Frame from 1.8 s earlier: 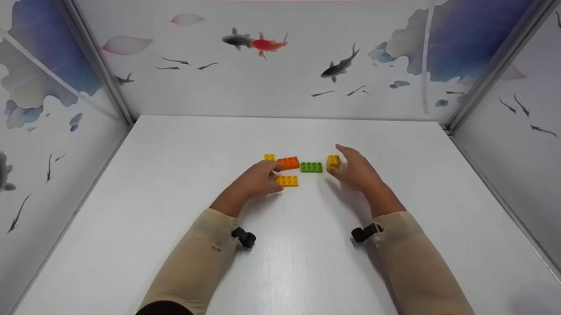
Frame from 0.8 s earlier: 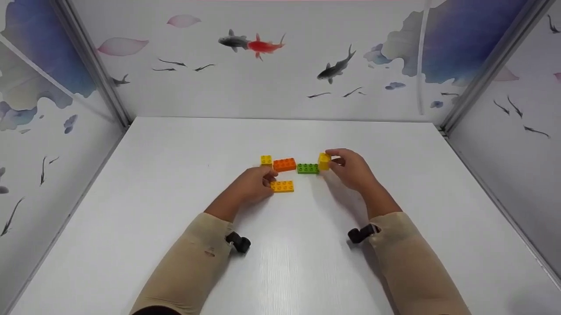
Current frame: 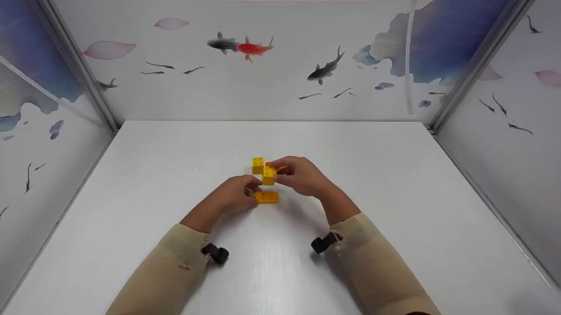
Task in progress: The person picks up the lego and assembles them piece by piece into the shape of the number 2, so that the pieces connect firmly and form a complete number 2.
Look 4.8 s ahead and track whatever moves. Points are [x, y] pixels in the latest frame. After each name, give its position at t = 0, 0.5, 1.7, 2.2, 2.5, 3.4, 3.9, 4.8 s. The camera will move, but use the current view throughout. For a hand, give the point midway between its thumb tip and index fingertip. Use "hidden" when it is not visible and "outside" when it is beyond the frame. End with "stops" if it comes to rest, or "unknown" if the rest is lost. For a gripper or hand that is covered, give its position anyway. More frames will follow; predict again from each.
yellow square lego brick: [269, 176] [263, 185] [262, 192] stops
right hand: [276, 174] [269, 183] [269, 192] [267, 192] [266, 192] [275, 178] [281, 163] [288, 164]

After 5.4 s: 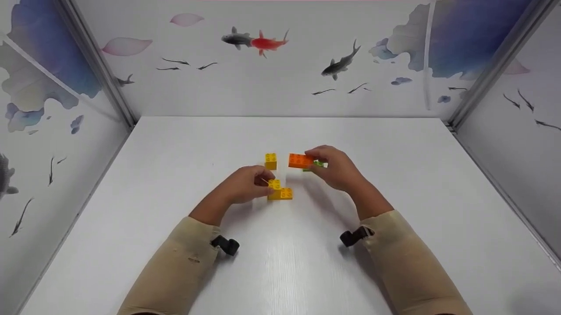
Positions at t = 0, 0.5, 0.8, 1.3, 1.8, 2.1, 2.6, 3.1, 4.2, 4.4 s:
orange lego brick: [301, 161] [287, 173] [285, 174] [281, 179] stops
right hand: [310, 163] [297, 173] [294, 175] [292, 180] [291, 181] [291, 182] [291, 182] [295, 174] [281, 157] [278, 158]

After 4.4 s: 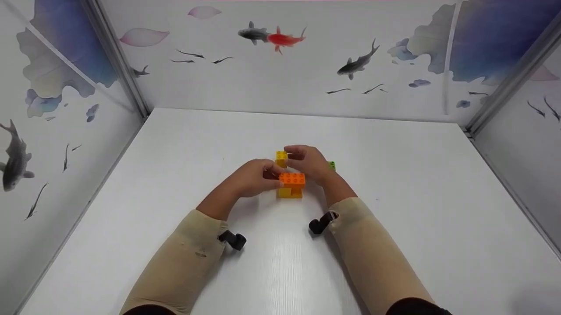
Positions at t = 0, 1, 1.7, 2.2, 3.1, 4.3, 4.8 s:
yellow square lego brick: [281, 158] [302, 158] [303, 168] [302, 172] [301, 174] stops
right hand: [288, 156] [309, 156] [310, 165] [308, 170] [309, 173] [317, 158] [335, 156]

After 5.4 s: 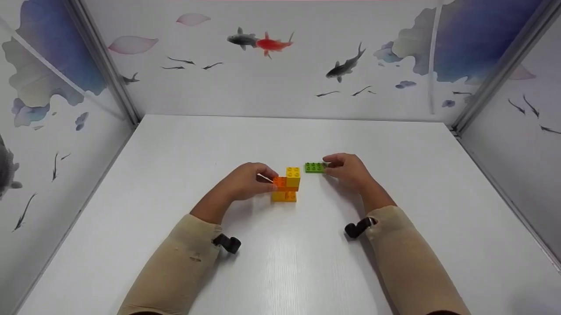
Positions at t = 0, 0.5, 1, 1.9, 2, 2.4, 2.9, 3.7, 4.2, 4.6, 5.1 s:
flat green lego plate: [316, 167] [317, 167] [314, 154] [291, 166] [289, 167] [287, 169] [287, 170] [287, 169] [287, 170] [288, 170] [290, 165]
right hand: [328, 168] [329, 168] [326, 156] [304, 167] [302, 169] [299, 172] [297, 173] [297, 173] [306, 171] [303, 180] [303, 181]

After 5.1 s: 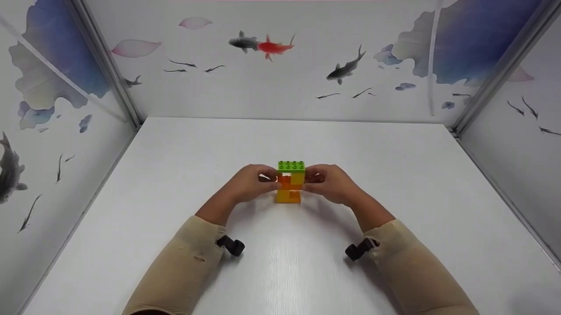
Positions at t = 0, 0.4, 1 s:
yellow square lego brick: [283, 194] [286, 186] [287, 180]
orange lego brick: [288, 185] [293, 174] [292, 171]
yellow square lego brick: [297, 179] [299, 164] [297, 161]
flat green lego plate: [291, 166] [293, 153] [290, 155]
right hand: [304, 182] [307, 171] [307, 172]

